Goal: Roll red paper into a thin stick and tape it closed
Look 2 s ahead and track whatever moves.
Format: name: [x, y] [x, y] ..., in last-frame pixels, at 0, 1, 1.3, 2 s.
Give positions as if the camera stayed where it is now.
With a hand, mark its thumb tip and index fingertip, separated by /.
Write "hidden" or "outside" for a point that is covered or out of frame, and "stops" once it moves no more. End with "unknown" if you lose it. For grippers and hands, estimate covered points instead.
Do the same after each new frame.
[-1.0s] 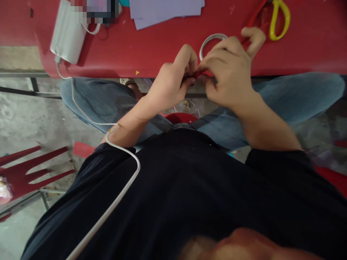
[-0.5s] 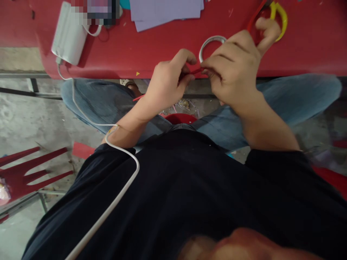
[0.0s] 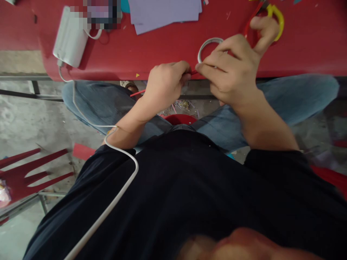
thin rolled red paper stick: [195, 72] [215, 55] [240, 37] [253, 39]
left hand: [187, 76]/[190, 78] [199, 74]/[198, 81] [153, 38]/[148, 20] [127, 44]/[115, 17]
right hand: [202, 71]/[191, 73] [202, 66]/[201, 66] [225, 41]/[221, 51] [221, 57]/[219, 58]

